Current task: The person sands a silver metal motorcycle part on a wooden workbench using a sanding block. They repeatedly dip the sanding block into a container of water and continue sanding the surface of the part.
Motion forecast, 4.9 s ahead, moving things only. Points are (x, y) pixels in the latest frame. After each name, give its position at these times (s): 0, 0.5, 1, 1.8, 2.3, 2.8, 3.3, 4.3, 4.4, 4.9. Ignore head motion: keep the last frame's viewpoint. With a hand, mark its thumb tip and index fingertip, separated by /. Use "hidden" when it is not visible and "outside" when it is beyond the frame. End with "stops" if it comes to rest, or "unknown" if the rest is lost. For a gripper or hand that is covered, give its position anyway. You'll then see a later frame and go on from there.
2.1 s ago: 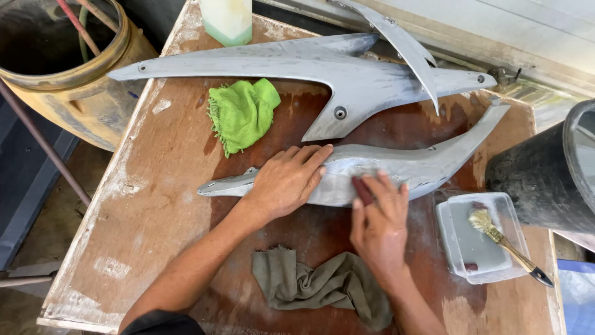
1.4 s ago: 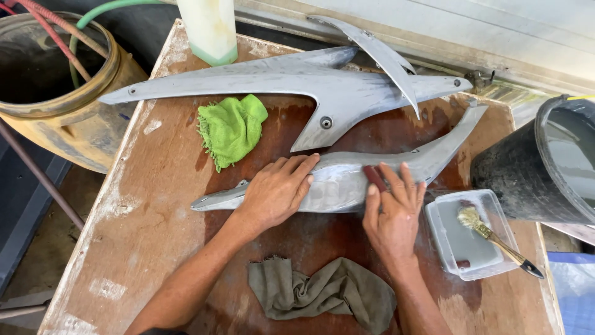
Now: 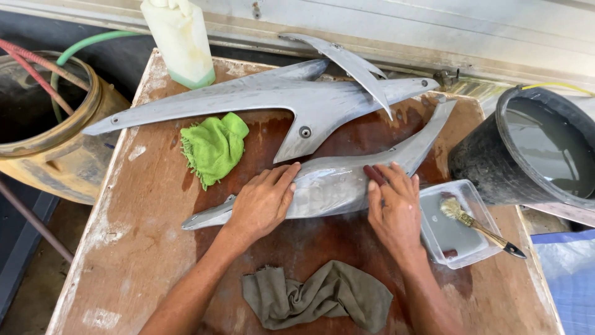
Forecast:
small maroon sanding block: (374, 176) (354, 187) (346, 196) (371, 191) (342, 210) (326, 222) (337, 215) (375, 192) (372, 193) (364, 193)
right hand: (371, 183)/(371, 188) (349, 196)/(348, 201) (341, 204)/(339, 206) (365, 199)/(363, 196) (335, 216)/(334, 199) (320, 229)/(314, 212) (332, 221)/(328, 204) (371, 197)/(367, 195) (368, 199)/(364, 191) (358, 200)/(355, 199)

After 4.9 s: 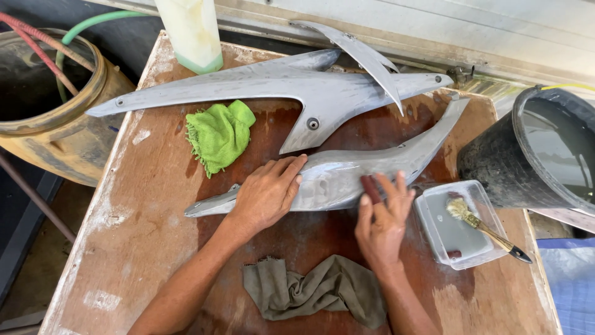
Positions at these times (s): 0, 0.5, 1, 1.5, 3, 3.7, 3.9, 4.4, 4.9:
small maroon sanding block: (371, 189) (348, 196) (333, 195) (325, 195) (358, 166) (334, 171) (354, 170) (369, 172) (367, 175)
right hand: (365, 196)/(362, 194) (343, 203)/(341, 210) (328, 203)/(326, 206) (319, 205)/(319, 206) (354, 176)/(354, 183) (330, 181)/(329, 174) (351, 179)/(349, 184) (368, 183)/(366, 191) (365, 184)/(363, 196)

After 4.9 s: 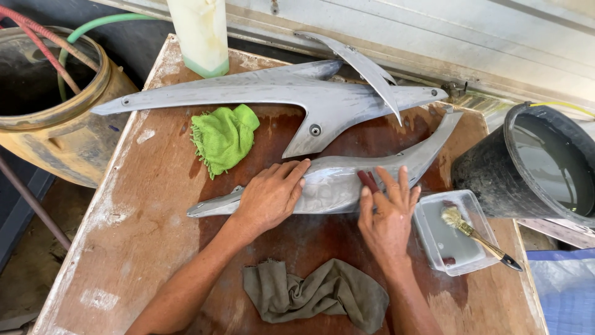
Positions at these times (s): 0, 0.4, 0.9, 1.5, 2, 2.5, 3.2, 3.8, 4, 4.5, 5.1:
small maroon sanding block: (368, 182) (374, 181) (366, 185) (343, 198) (340, 201) (347, 201) (398, 188) (399, 191) (396, 191) (394, 192) (384, 199)
left hand: (300, 180)/(307, 163) (301, 180)/(308, 163) (300, 180)/(307, 163) (301, 180)/(307, 163) (301, 180)/(308, 162) (302, 181)/(307, 163) (338, 207)/(350, 186) (350, 215)/(362, 193) (334, 218)/(346, 198) stops
right hand: (366, 191)/(364, 203) (371, 190)/(371, 201) (363, 195)/(360, 203) (339, 206)/(335, 202) (338, 209)/(334, 207) (345, 207)/(344, 204) (393, 194)/(390, 179) (396, 196)/(391, 183) (391, 198)/(388, 187) (389, 199)/(388, 185) (376, 208)/(381, 191)

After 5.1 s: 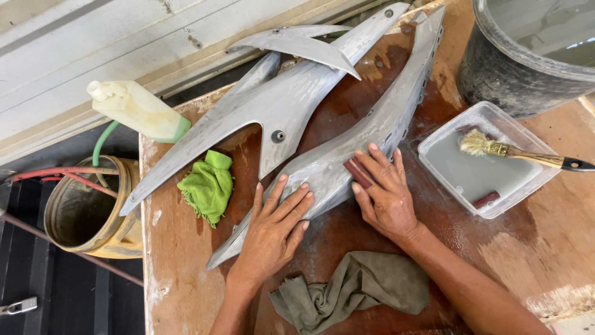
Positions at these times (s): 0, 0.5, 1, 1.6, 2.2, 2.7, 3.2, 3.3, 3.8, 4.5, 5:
small maroon sanding block: (359, 173) (335, 202) (324, 214) (319, 221) (324, 215) (319, 216) (336, 198) (352, 181) (355, 176) (322, 218) (340, 197)
right hand: (355, 185)/(350, 167) (333, 212)/(327, 201) (321, 221)/(314, 207) (319, 226)/(308, 213) (324, 223)/(315, 209) (318, 223)/(315, 215) (333, 205)/(328, 192) (350, 188)/(346, 178) (354, 184)/(352, 176) (322, 223)/(309, 211) (337, 204)/(326, 189)

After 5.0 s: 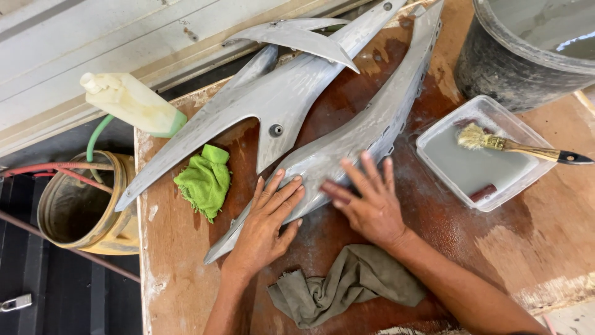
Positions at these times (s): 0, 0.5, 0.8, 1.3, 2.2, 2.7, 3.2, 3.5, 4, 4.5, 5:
small maroon sanding block: (337, 192) (353, 173) (333, 198) (335, 190) (340, 178) (350, 166) (346, 166) (337, 180) (356, 157) (369, 148) (360, 162)
right hand: (335, 199)/(324, 184) (349, 184)/(341, 164) (330, 206)/(319, 189) (337, 201)/(329, 186) (337, 187)/(337, 181) (346, 176)/(347, 169) (341, 176)/(343, 171) (333, 185)/(334, 181) (353, 166)/(354, 165) (366, 156)/(366, 158) (355, 168)/(359, 172)

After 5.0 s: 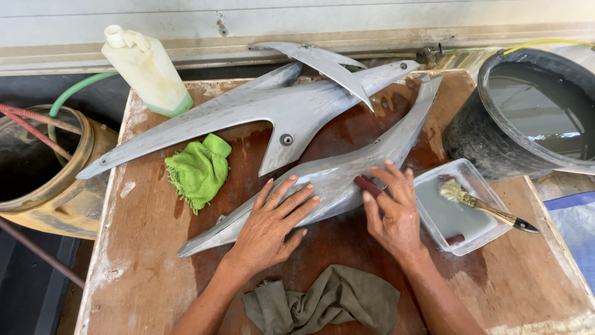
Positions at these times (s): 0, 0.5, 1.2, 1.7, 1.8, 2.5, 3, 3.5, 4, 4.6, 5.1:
small maroon sanding block: (368, 187) (371, 180) (344, 190) (345, 180) (354, 173) (357, 172) (357, 174) (390, 158) (357, 169) (350, 170) (338, 173)
right hand: (364, 192)/(364, 197) (367, 185)/(368, 191) (339, 198)/(342, 204) (344, 187)/(348, 196) (351, 179)/(356, 189) (356, 178)/(358, 188) (354, 183)/(357, 192) (388, 166)/(388, 178) (357, 179)/(353, 181) (348, 180)/(350, 181) (334, 182)/(338, 193)

